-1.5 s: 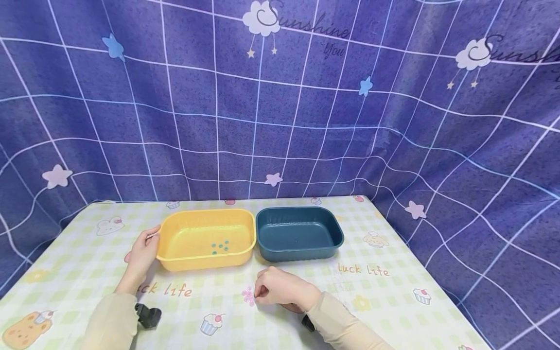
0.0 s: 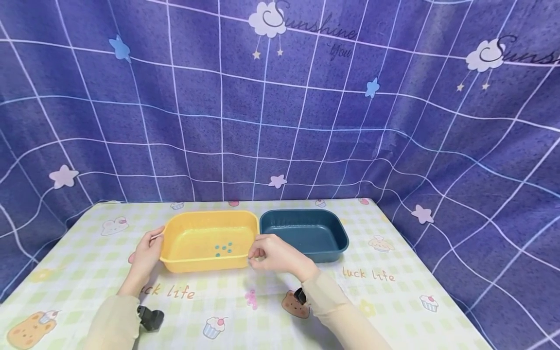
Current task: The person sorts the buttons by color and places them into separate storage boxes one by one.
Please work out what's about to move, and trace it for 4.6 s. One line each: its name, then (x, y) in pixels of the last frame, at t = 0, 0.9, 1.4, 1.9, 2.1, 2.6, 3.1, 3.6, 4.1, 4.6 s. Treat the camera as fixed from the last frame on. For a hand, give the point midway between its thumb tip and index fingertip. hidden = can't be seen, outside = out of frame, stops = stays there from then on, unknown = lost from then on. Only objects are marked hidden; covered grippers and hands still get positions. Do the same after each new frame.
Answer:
teal button: (249, 259) (238, 245) (236, 245) (228, 243) (227, 244) (223, 243) (219, 244) (217, 244) (217, 245) (217, 252)
right hand: (245, 261) (235, 246) (231, 245) (224, 243) (222, 243) (218, 244) (214, 244) stops

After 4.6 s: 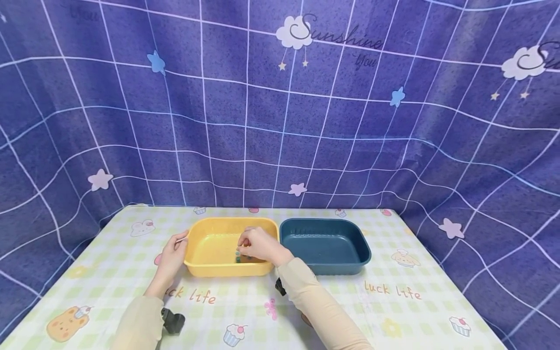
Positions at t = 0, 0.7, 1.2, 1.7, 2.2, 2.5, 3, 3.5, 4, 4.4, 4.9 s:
right hand: (233, 249) (241, 251) (248, 256) (253, 261) (257, 266) (261, 271) (263, 283) (263, 289) (265, 293) (268, 297) (269, 299)

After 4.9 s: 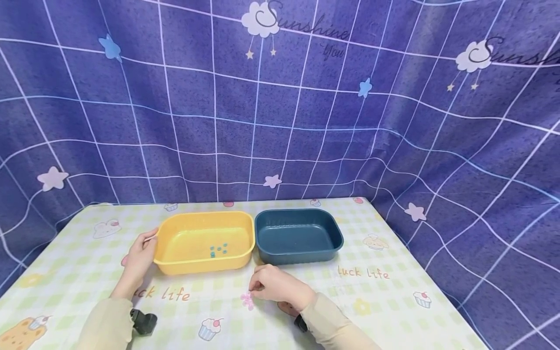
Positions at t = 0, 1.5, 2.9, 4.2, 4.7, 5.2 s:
pink button: hidden (247, 293) (247, 285) (261, 250) (270, 241) (278, 235)
right hand: (245, 292) (241, 294) (241, 286) (256, 251) (264, 243) (272, 236)

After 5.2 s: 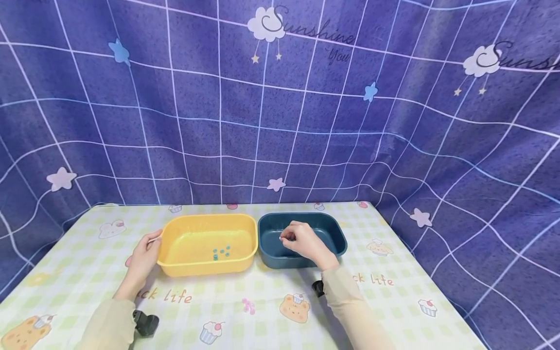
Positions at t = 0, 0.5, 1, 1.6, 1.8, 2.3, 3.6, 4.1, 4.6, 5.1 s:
pink button: (281, 238) (286, 235) (290, 235) (296, 235) (298, 236) (295, 245) stops
right hand: (275, 240) (280, 237) (285, 237) (290, 236) (292, 237) (293, 237) (275, 242) (265, 249) (255, 260) (249, 271)

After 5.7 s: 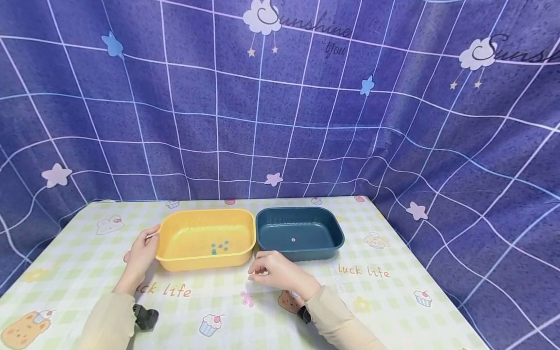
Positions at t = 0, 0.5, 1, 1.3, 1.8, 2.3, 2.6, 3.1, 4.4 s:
pink button: hidden hidden hidden hidden hidden (249, 295) (249, 296) (248, 293) (262, 251)
right hand: (243, 276) (244, 284) (246, 290) (246, 294) (246, 297) (245, 298) (245, 298) (244, 293) (257, 252)

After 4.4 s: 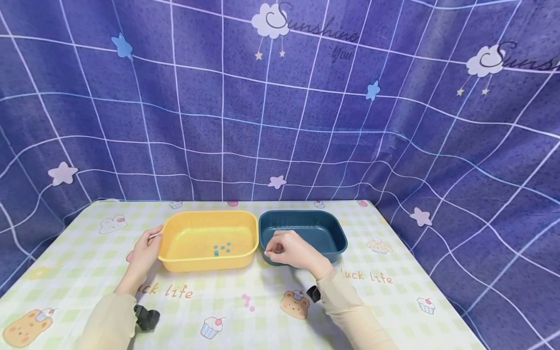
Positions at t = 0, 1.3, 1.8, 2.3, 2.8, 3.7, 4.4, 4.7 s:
pink button: (265, 254) (281, 240) (287, 238) (292, 236) (298, 235) (305, 232) (304, 232) (301, 243)
right hand: (261, 255) (276, 242) (282, 239) (288, 237) (292, 236) (300, 233) stops

